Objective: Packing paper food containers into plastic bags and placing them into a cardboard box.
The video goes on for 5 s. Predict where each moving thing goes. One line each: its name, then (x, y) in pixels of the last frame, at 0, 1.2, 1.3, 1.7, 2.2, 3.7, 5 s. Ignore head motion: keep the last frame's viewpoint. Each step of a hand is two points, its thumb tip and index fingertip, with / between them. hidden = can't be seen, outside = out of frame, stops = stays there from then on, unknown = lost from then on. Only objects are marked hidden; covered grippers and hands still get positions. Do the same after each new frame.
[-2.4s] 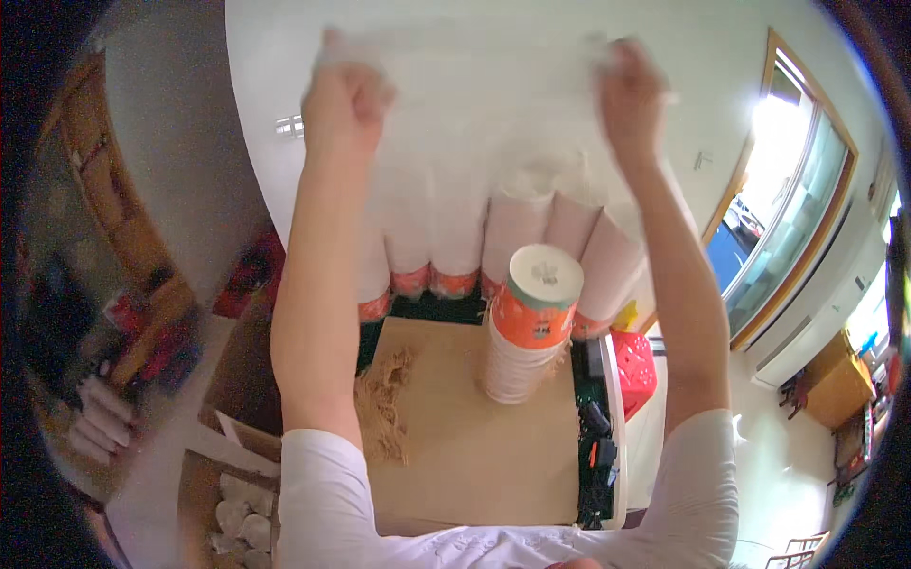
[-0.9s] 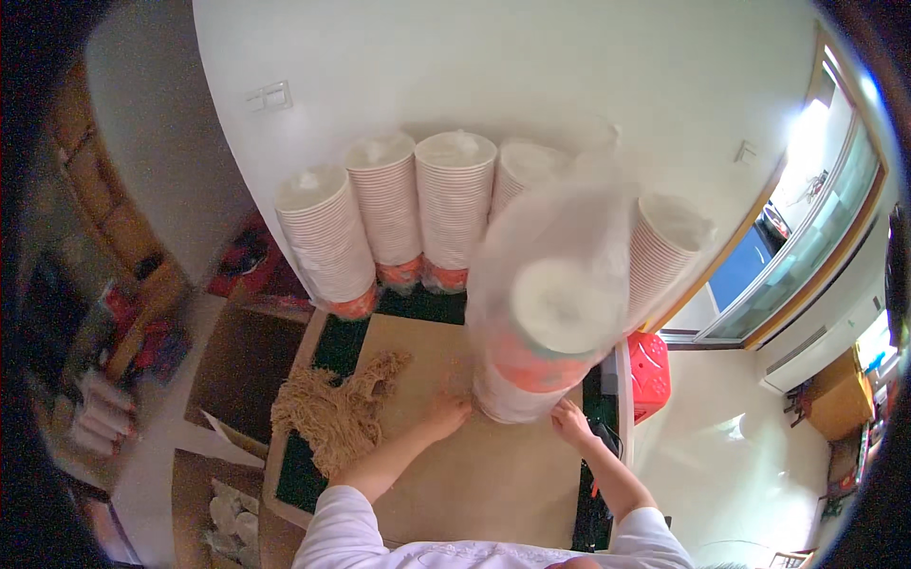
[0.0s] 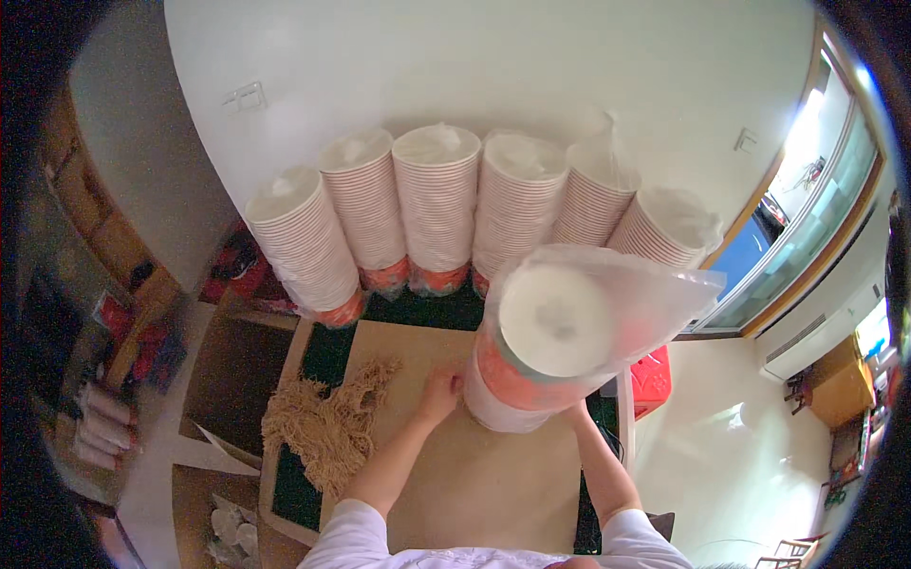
stack of orange and white paper tubs: (535, 350) (538, 360) (543, 367) (521, 390) (497, 440) (497, 519) (505, 468)
clear plastic bag: (558, 330) (544, 346) (549, 353) (527, 374) (499, 428) (496, 495) (502, 490)
left hand: (458, 379)/(461, 374) (476, 368)/(477, 353) (478, 380)/(480, 366) (467, 445)/(472, 436) (447, 494)/(464, 495) (451, 473)/(452, 416) (490, 429)/(488, 357)
right hand: (572, 374)/(561, 369) (550, 401)/(544, 390) (551, 404)/(543, 393) (546, 452)/(535, 445) (549, 474)/(542, 455) (587, 482)/(590, 460) (564, 327)/(560, 319)

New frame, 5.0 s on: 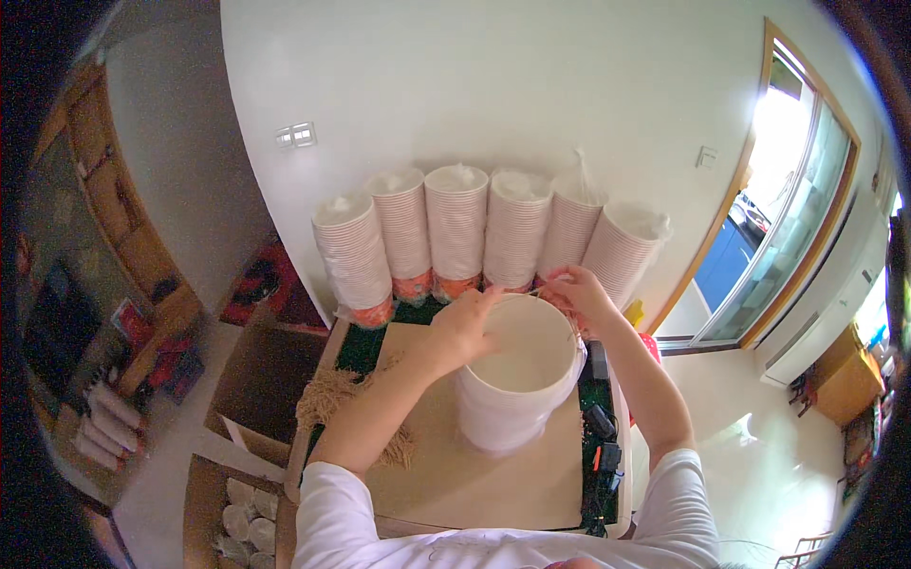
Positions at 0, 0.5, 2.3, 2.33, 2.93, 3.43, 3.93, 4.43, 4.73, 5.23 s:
clear plastic bag: (514, 395) (514, 395) (517, 391) (518, 391) (512, 370) (511, 367) (526, 302) (519, 340) (512, 366) (532, 349)
left hand: (503, 341)/(501, 291) (496, 322)/(485, 287) (472, 326)/(475, 328) (475, 329)/(478, 331) (498, 295)/(497, 283) (431, 309)/(430, 300) (269, 31)/(297, 8) (522, 349)/(511, 274) (531, 133)/(536, 151) (547, 309)/(539, 232)
right hand: (550, 285)/(547, 282) (531, 276)/(532, 268) (545, 301)/(546, 306) (546, 298)/(545, 301) (518, 281)/(524, 277) (587, 302)/(584, 288) (788, 75)/(770, 65) (552, 287)/(547, 241) (618, 60)/(611, 20) (569, 232)/(548, 238)

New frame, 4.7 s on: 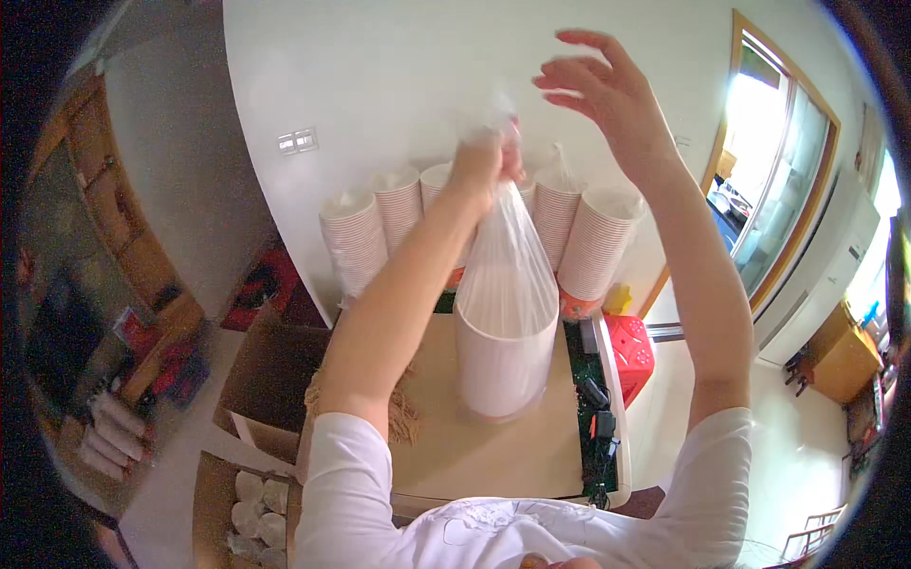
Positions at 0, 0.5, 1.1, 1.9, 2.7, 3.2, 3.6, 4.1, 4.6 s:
clear plastic bag: (505, 292) (521, 288) (518, 308) (527, 321) (535, 310) (517, 329) stops
left hand: (510, 122)/(515, 135) (532, 259)/(522, 200) (533, 270)/(528, 282) (544, 304)/(552, 284) (547, 286)/(579, 275) (507, 259)/(517, 270) (519, 296)/(526, 285) (506, 267)/(514, 282) (532, 305)/(528, 280)
right hand: (562, 64)/(562, 36) (545, 198)/(529, 205) (531, 271)/(486, 247) (557, 315)/(566, 293) (595, 200)/(582, 183) (559, 290)/(558, 283) (553, 311)/(550, 305) (530, 320)/(531, 312) (556, 297)/(546, 283)

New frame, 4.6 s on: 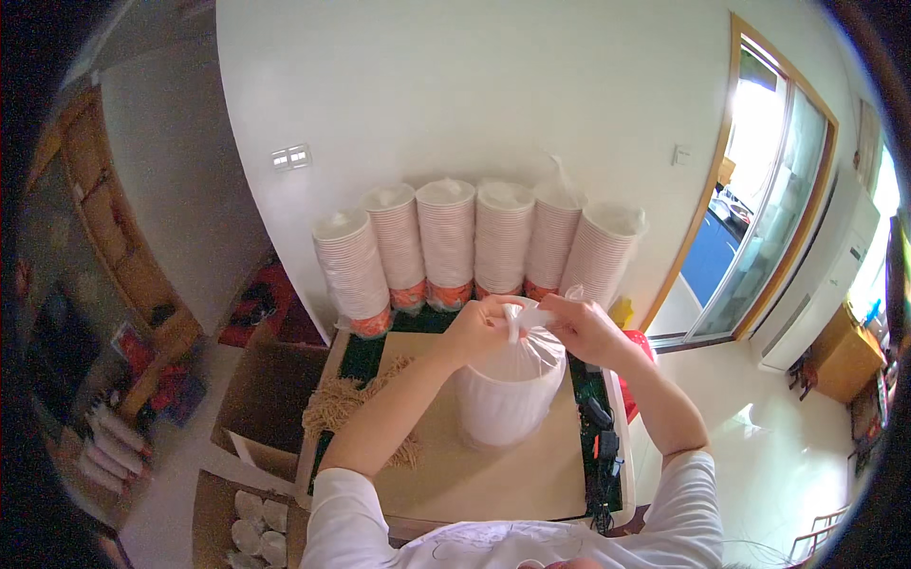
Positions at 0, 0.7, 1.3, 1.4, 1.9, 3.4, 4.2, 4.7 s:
open cardboard box of bagged tubs: (252, 523) (252, 523) (252, 523) (252, 523) (252, 523) (252, 523) (252, 523) (162, 560)
left hand: (529, 336)/(524, 309) (514, 307)/(518, 303) (515, 333)/(508, 291) (520, 338)/(513, 294) (518, 332)/(511, 321) (368, 501)/(355, 494) (329, 558)/(320, 556) outside
right hand: (554, 327)/(543, 313) (535, 333)/(530, 314) (578, 341)/(593, 312) (580, 347)/(593, 319) (559, 413)/(559, 403) (591, 380)/(585, 375) (535, 310)/(541, 286) unknown

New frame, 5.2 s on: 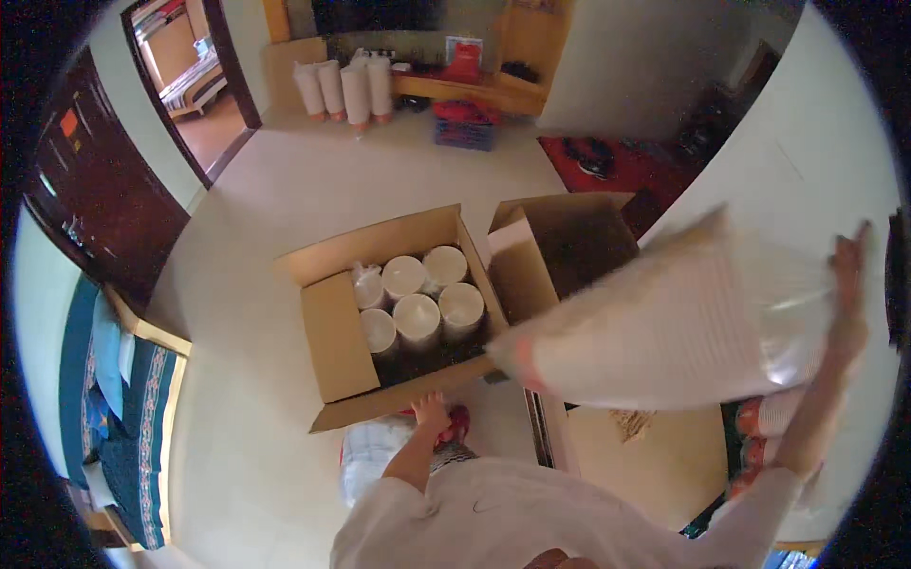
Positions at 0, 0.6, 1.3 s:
stack of orange and white paper tubs: (662, 330) (439, 316) (445, 316)
clear plastic bag: (690, 327) (440, 310) (445, 316)
left hand: (460, 424)/(451, 398) (451, 410)/(444, 388) (455, 403)/(434, 381)
right hand: (857, 260)/(851, 228) (453, 297)/(448, 287) (453, 320)/(450, 313)

